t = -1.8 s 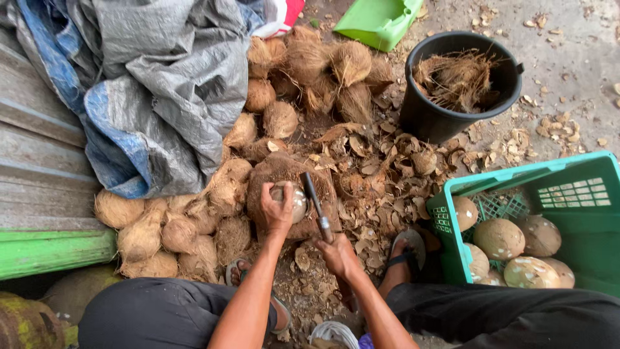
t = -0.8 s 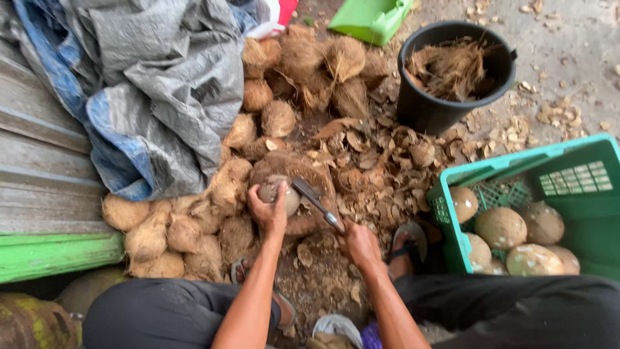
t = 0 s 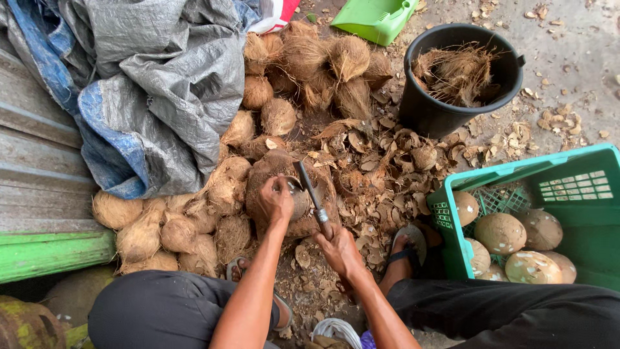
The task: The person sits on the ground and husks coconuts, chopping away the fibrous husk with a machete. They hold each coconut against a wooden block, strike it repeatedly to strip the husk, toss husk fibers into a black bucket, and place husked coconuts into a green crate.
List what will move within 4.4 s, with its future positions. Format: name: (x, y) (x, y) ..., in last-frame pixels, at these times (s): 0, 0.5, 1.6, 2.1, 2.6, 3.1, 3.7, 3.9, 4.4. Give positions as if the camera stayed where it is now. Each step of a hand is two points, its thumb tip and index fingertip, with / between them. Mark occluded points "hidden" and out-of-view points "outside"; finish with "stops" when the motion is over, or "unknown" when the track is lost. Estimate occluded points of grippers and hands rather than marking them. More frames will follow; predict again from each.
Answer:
machete: (316, 202) (321, 204) (323, 207) (311, 207) (313, 205) (316, 209) (338, 194) (317, 202) (320, 208)
left hand: (281, 176)/(284, 184) (283, 176)/(284, 182) (293, 192)/(265, 176) (279, 183)/(275, 184) (285, 182)/(276, 181) (282, 185)/(277, 182) (294, 193)/(275, 180) (278, 179)/(279, 183) (283, 180)/(280, 180)
right hand: (313, 231)/(323, 243) (320, 231)/(327, 239) (317, 233)/(321, 243) (314, 238)/(319, 247) (317, 237)/(323, 247) (320, 237)/(322, 247) (335, 221)/(339, 234) (321, 231)/(324, 239) (324, 237)/(327, 245)

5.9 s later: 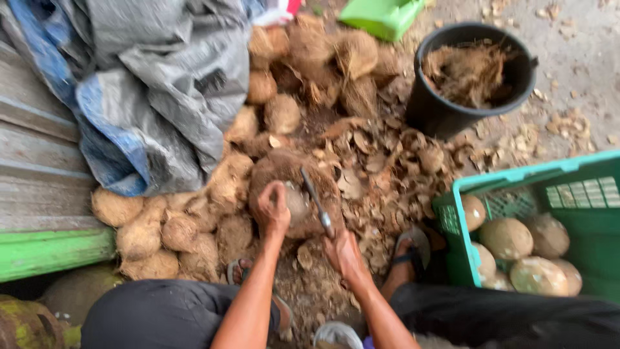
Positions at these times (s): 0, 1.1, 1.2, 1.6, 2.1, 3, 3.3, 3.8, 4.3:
machete: (318, 205) (312, 223) (300, 203) (297, 211) (285, 255) (293, 233) (355, 189) (352, 177) (343, 182)
smooth peeled coconut with white spots: (292, 204) (308, 190) (365, 195) (515, 263) (495, 248) stops
hairy tan coconut: (356, 54) (356, 54) (356, 54) (356, 54) (356, 54) (328, 140) (282, 172) (275, 181) (294, 182)
left hand: (284, 185)/(283, 184) (321, 188)/(298, 172) (378, 200)/(355, 176) (515, 272)/(510, 227) (364, 92)/(342, 55) (327, 170)/(300, 129) (280, 202)/(266, 159) (254, 169)/(252, 166) (279, 166)/(279, 175)
right hand: (325, 239)/(323, 248) (307, 239)/(311, 242) (304, 238)/(309, 240) (295, 245)/(303, 251) (278, 261)/(283, 269) (288, 259)/(294, 267) (347, 217)/(349, 218) (347, 210)/(355, 220) (339, 213)/(348, 223)

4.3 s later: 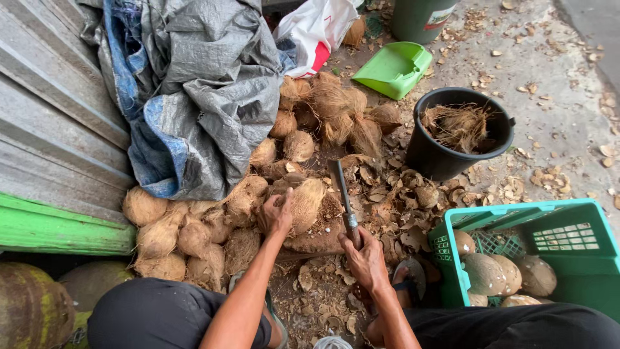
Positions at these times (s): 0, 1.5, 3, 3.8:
machete: (347, 206) (321, 231) (372, 184) (385, 166)
hairy tan coconut: (301, 206) (295, 218) (310, 215) (309, 215)
left hand: (288, 191)/(287, 200) (277, 201)/(281, 220) (297, 209)/(293, 199) (292, 207)/(292, 215)
right hand: (341, 233)/(349, 244) (316, 260)/(323, 268) (344, 227)/(348, 245) (352, 224)/(353, 231)

